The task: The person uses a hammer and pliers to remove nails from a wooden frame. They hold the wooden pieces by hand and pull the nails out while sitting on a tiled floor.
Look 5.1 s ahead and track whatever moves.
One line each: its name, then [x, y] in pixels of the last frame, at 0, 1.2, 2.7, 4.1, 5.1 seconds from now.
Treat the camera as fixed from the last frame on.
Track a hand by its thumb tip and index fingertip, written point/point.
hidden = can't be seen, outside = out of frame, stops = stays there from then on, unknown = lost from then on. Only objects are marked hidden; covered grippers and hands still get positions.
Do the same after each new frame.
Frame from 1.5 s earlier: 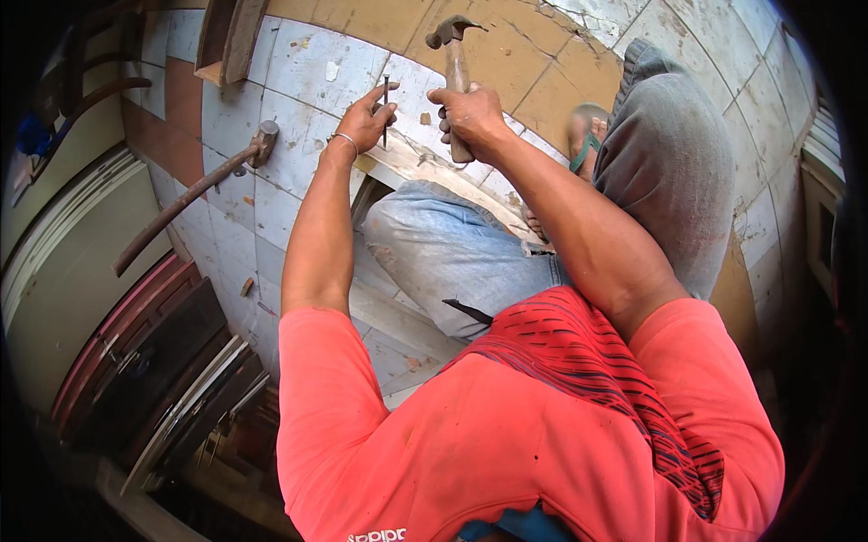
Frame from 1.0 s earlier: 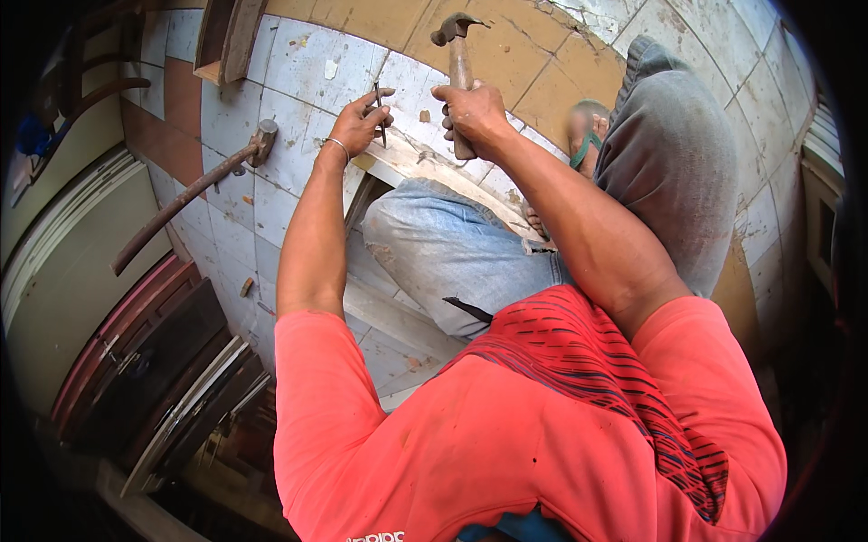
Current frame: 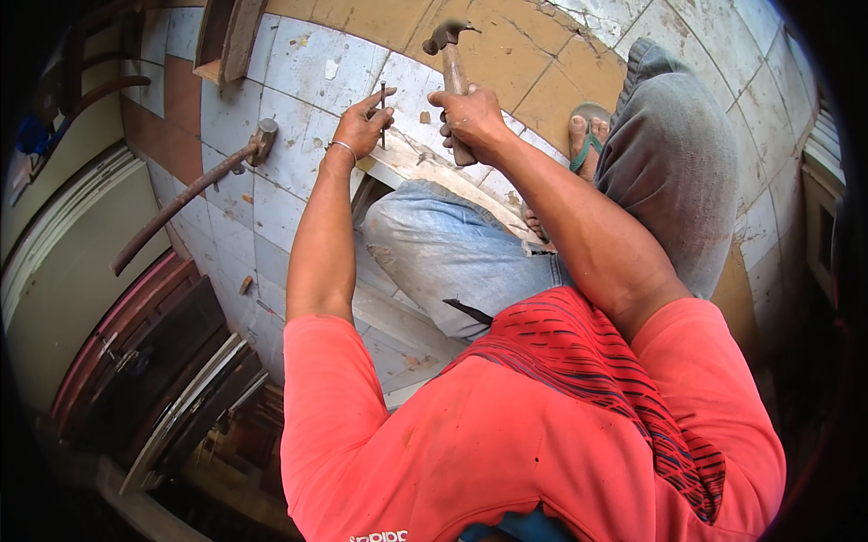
claw hammer with wooden handle: [454, 81] [486, 64] [485, 76] [451, 118] [451, 71]
long steel nail punch: [382, 115] [400, 101] [380, 128] [327, 132] [390, 91]
left hand: [391, 112]/[395, 93] [403, 117]/[403, 108] [379, 120]/[377, 152] [345, 119]/[346, 109] [396, 94]/[393, 89]
right hand: [428, 103]/[444, 107] [459, 64]/[464, 85] [462, 75]/[463, 90] [428, 133]/[441, 143] [436, 86]/[455, 99]

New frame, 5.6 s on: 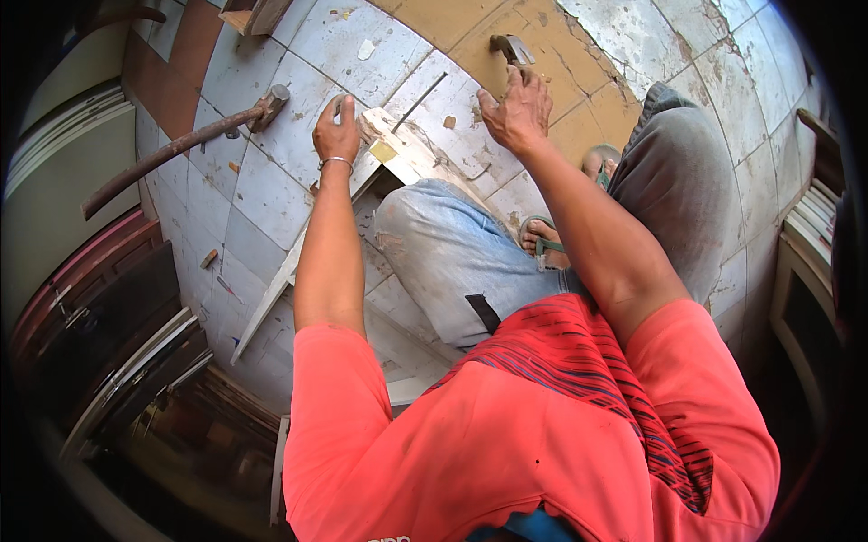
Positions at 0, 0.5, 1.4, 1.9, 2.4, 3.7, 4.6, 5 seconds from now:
claw hammer with wooden handle: [518, 68] [544, 86] stops
long steel nail punch: [419, 102] [412, 114] [430, 117] [419, 121] [413, 139] [399, 112] [499, 56] [485, 66]
left hand: [354, 96]/[343, 97] [341, 142]/[339, 153] [329, 152]/[331, 165] [341, 138]/[340, 149] [338, 171]/[337, 181] [338, 150]/[340, 160] [344, 141]/[333, 148] [384, 223]/[369, 229]
right hand: [485, 89]/[511, 65] [415, 110]/[441, 100] [439, 123]/[435, 131] [429, 136]/[411, 118] [412, 140]/[417, 144] [417, 122]/[420, 122] [524, 67]/[524, 62] [510, 75]/[519, 47]

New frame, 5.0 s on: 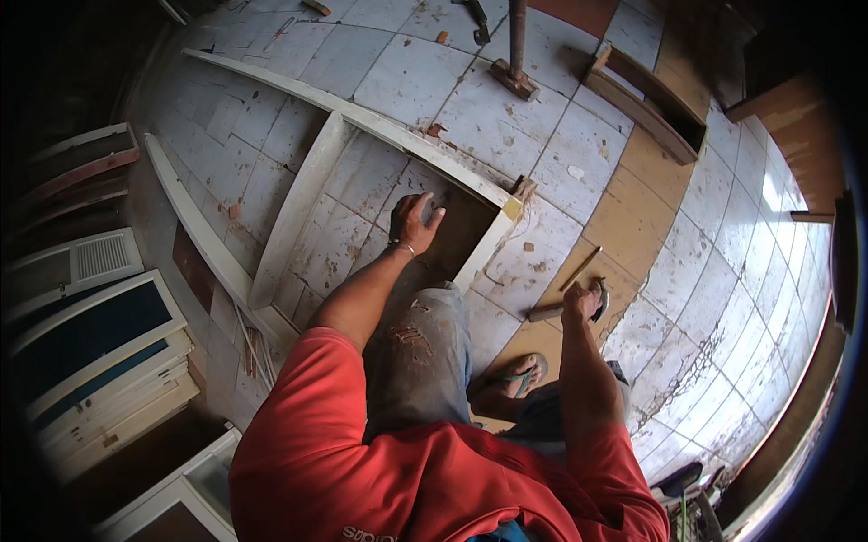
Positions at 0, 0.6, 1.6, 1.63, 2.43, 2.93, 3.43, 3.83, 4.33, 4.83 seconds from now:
left hand: [443, 211]/[430, 194] [296, 447]/[301, 440] [178, 319]/[193, 325] [170, 307]/[184, 312] [148, 269]/[158, 274] [141, 190]/[144, 194] [110, 132]/[115, 134] [131, 117]/[135, 118] [144, 115]/[148, 118] [137, 118]/[141, 120]
right hand: [576, 282]/[595, 283] [588, 452]/[587, 454] [369, 169]/[382, 163] [363, 159]/[372, 157] [201, 39]/[211, 36] [208, 42]/[216, 41] [198, 41]/[205, 38] [204, 45]/[212, 42] [216, 48]/[222, 40] [207, 36]/[209, 37]

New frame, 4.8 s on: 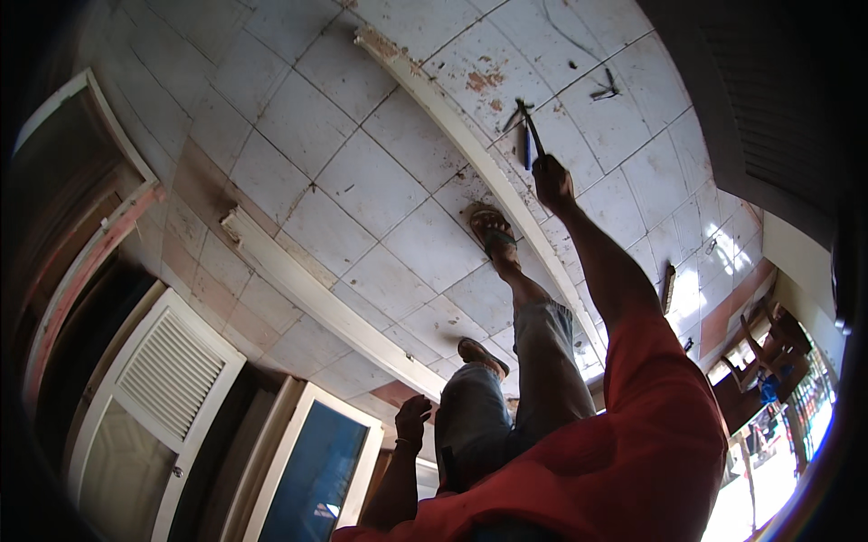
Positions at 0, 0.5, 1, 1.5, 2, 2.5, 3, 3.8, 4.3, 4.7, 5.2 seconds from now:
dark metal pincer pliers: [534, 135] [611, 397] [566, 507] [566, 520] [590, 512] [581, 520] [586, 492] [614, 437] [625, 415] stops
left hand: [419, 402]/[422, 395] [360, 379]/[361, 372] [553, 481]/[569, 448] [578, 513]/[572, 503] [608, 495]/[595, 495] [609, 498]/[603, 492] [640, 449]/[637, 442] [634, 408]/[634, 400] stops
right hand: [537, 163]/[538, 165] [588, 403]/[592, 400] [548, 508]/[550, 501] [555, 522]/[561, 520] [586, 520]/[589, 517] [577, 522]/[577, 518] [581, 498]/[582, 491] [607, 448]/[612, 439] [621, 424]/[627, 416] [624, 422]/[629, 413] [627, 417]/[633, 412]

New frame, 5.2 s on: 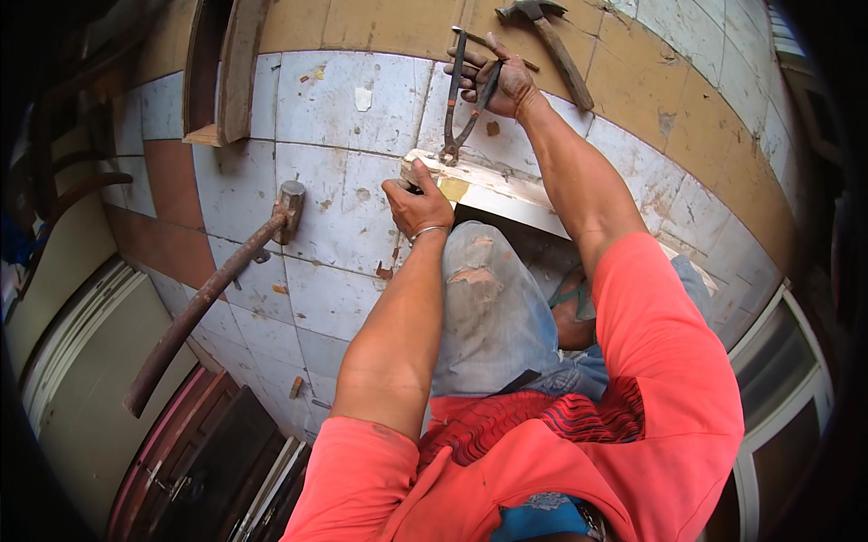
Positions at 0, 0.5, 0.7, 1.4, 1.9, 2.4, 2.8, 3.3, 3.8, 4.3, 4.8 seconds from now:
claw hammer with wooden handle: [556, 49] [556, 49] [556, 49] [556, 49] [556, 49] [561, 47] [585, 109] [562, 106] [592, 110] [714, 286] [729, 356]
long steel nail punch: [488, 45] [488, 45] [488, 45] [488, 45] [484, 36] [558, 42] [591, 108] [568, 100] [601, 105] [693, 232] [735, 348]
dark metal pincer pliers: [462, 106] [454, 108] [510, 63] [531, 92] [509, 95] stops
small rusty nail: hidden [439, 166] [463, 114] hidden hidden hidden hidden hidden hidden hidden hidden
left hand: [416, 160]/[404, 185] [409, 162]/[397, 188] [418, 156]/[406, 182] [410, 157]/[397, 183] [410, 156]/[397, 183] [409, 155]/[396, 180] [405, 159]/[394, 184] [406, 170]/[394, 192] [396, 160]/[383, 185] [398, 135]/[371, 157] [711, 339]/[731, 346]
right hand: [489, 34]/[447, 52] [492, 33]/[446, 65] [570, 12]/[523, 12] [574, 89]/[540, 102] [503, 49]/[502, 39] [559, 66]/[578, 61] [581, 137]/[598, 127] [560, 132]/[577, 117] [579, 142]/[599, 124] [704, 282]/[694, 250] [734, 338]/[730, 334]

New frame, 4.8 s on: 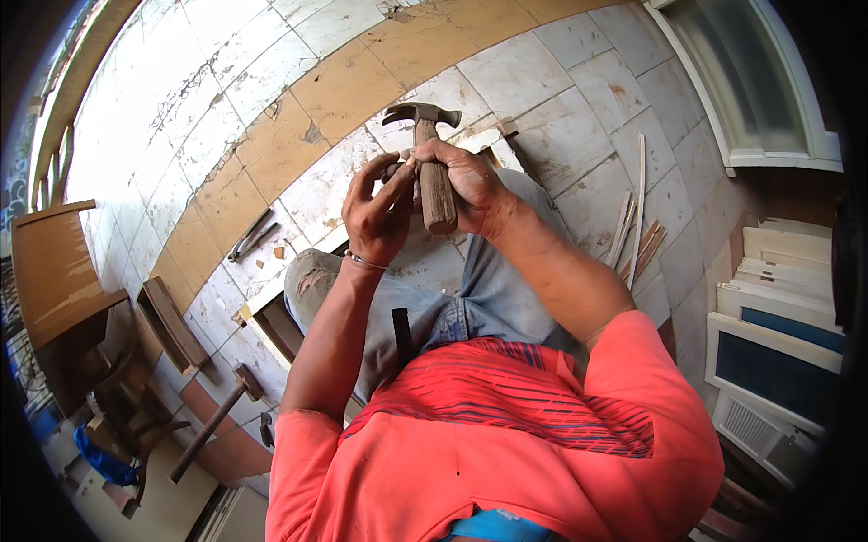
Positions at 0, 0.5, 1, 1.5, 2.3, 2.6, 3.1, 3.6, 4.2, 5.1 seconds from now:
claw hammer with wooden handle: [431, 163] [493, 79] [528, 111] [545, 104] [499, 49] [474, 22] [499, 48] [507, 79] [503, 71] [498, 60]
long steel nail punch: [404, 157] [362, 85] [419, 104] [452, 103] [465, 100] [466, 97] [467, 101] [471, 107] [491, 89] [476, 106]
left hand: [409, 186]/[412, 159] [347, 88]/[344, 85] [414, 100]/[407, 98] [450, 99]/[450, 97] [471, 103]/[466, 102] [472, 103]/[467, 101] [471, 106]/[468, 106] [453, 129]/[440, 143] [478, 104]/[466, 94] [484, 109]/[481, 111]
right hand: [419, 148]/[408, 155] [486, 84]/[485, 91] [521, 128]/[534, 102] [545, 116]/[552, 110] [497, 56]/[498, 53] [466, 29]/[463, 29] [503, 63]/[490, 49] [435, 76]/[438, 93] [489, 48]/[500, 63] [498, 64]/[501, 60]

